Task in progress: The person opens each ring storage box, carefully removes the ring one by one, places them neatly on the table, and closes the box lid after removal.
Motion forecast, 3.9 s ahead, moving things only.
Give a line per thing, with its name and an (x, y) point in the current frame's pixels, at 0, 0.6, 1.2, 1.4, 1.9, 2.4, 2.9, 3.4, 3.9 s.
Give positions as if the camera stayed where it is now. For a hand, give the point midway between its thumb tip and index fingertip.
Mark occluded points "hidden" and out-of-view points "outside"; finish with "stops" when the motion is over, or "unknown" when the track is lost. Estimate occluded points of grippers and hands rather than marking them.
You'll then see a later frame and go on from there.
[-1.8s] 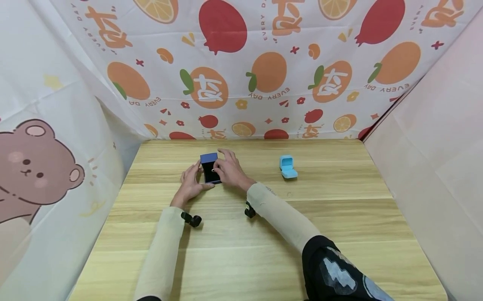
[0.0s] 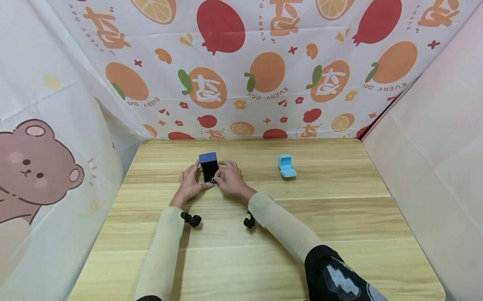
small silver ring: (213, 180) (214, 189) (216, 193) stops
left hand: (192, 171) (192, 172) (192, 172) (192, 171) (192, 172) (192, 171) (192, 171) (191, 172) (184, 165)
right hand: (202, 179) (203, 188) (205, 191) (206, 191) (206, 191) (206, 190) (206, 188) (207, 186) (211, 175)

